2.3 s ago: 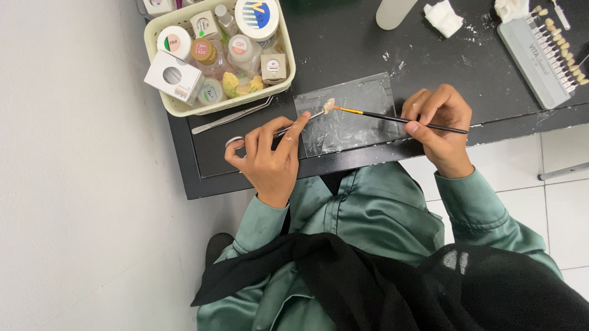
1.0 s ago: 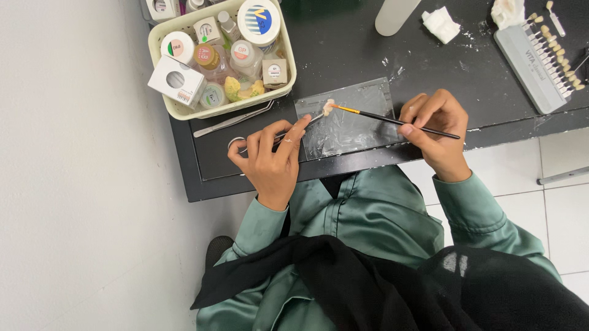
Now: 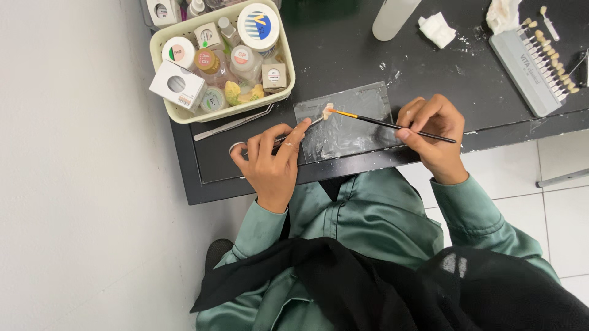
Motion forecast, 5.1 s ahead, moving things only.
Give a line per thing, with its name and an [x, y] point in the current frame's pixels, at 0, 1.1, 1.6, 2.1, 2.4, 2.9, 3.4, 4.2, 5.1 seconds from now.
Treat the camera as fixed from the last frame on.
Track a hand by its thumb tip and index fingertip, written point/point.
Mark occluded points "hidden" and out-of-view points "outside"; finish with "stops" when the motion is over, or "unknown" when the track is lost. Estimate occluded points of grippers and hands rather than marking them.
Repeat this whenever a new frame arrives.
thin black brush with gold ferrule: [393, 126] [395, 124] [394, 123] [407, 121] [400, 124] [395, 132] [389, 139] [383, 149] [378, 137]
right hand: [397, 130]/[420, 126] [401, 129]/[424, 127] [401, 129]/[424, 124] [411, 121]/[429, 124] [403, 124]/[419, 124] [397, 131]/[413, 134] [392, 140]/[407, 141] [385, 146]/[402, 149] [381, 143]/[397, 142]

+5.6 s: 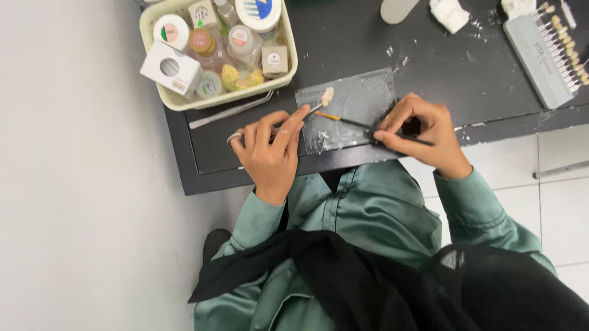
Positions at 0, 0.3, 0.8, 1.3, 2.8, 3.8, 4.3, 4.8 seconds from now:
thin black brush with gold ferrule: [375, 129] [381, 136] [373, 140] [374, 145] [382, 129] [405, 140] [394, 146] [396, 141]
metal locking forceps with ring handles: [277, 130] [278, 129] [278, 137] [273, 143] [280, 127] [278, 124] [280, 126] [284, 129]
small ceramic dental crown: [328, 96] [328, 95] [325, 103] [314, 110] [334, 99] [329, 91] [331, 95] [334, 98]
left hand: [300, 124]/[302, 107] [299, 121]/[303, 104] [301, 128]/[303, 115] [292, 135]/[293, 122] [306, 122]/[300, 118] [301, 115]/[297, 106] [300, 120]/[300, 106] [305, 122]/[304, 108]
right hand: [381, 139]/[395, 136] [385, 140]/[402, 139] [378, 148]/[394, 147] [375, 155]/[389, 153] [387, 135]/[402, 133] [402, 141]/[402, 132] [381, 151]/[387, 141] [387, 142]/[390, 137]

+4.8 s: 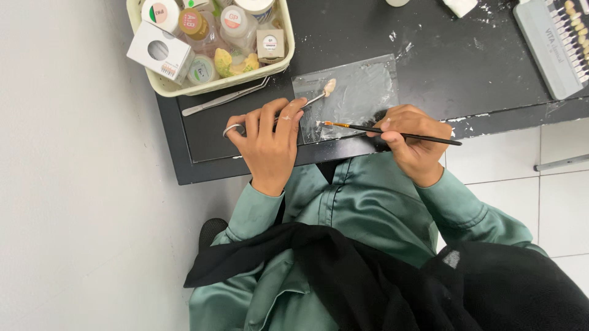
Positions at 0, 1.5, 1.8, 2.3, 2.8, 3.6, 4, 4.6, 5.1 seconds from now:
thin black brush with gold ferrule: [391, 132] [382, 121] [377, 124] [382, 131] [379, 133] [396, 128] [387, 130] [375, 123] [371, 124]
right hand: [383, 133]/[385, 129] [376, 119]/[376, 120] [374, 123]/[373, 123] [376, 124]/[381, 120] [375, 129]/[382, 123] [393, 120]/[402, 114] [383, 125]/[392, 118] [371, 122]/[378, 118] [367, 125]/[388, 121]

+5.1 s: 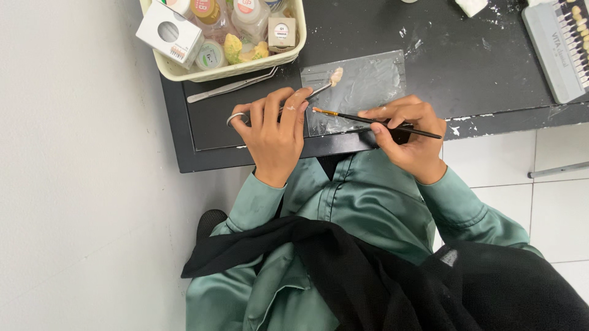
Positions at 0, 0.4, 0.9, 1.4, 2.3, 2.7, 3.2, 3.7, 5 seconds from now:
thin black brush with gold ferrule: [376, 122] [377, 124] [367, 131] [359, 140] [362, 139] [372, 141] [379, 143] [382, 139] [408, 114]
metal locking forceps with ring handles: [281, 108] [281, 108] [277, 118] [272, 129] [262, 130] [257, 129] [252, 128] [258, 123] [271, 109]
small ceramic dental crown: [336, 75] [337, 77] [332, 84] [321, 97] [307, 100] [298, 102] [284, 105] [289, 101] [325, 79]
left hand: [303, 102]/[305, 88] [304, 104]/[306, 90] [300, 110]/[302, 98] [290, 120]/[295, 112] [283, 123]/[281, 112] [273, 125]/[271, 117] [261, 125]/[259, 114] [272, 114]/[270, 98] [294, 107]/[296, 92]
right hand: [373, 123]/[395, 120] [373, 124]/[396, 120] [365, 134]/[385, 131] [360, 144]/[375, 141] [363, 142]/[376, 139] [374, 139]/[385, 140] [381, 138]/[392, 141] [383, 133]/[396, 137] [415, 97]/[430, 103]

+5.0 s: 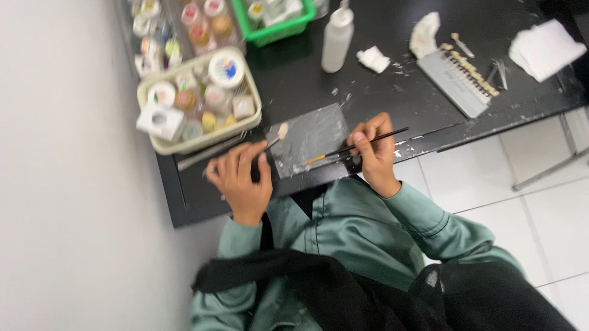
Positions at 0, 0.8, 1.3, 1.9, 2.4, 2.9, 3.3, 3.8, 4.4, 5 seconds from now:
thin black brush with gold ferrule: [356, 146] [331, 152] [335, 154] [334, 154] [338, 154] [333, 150] [335, 157] [333, 152] stops
right hand: [356, 133]/[369, 135] [331, 149]/[345, 144] [332, 152]/[346, 146] [331, 153]/[344, 148] [334, 152]/[348, 148] [330, 150]/[342, 148] [331, 156]/[344, 152] [331, 153]/[342, 152] stops

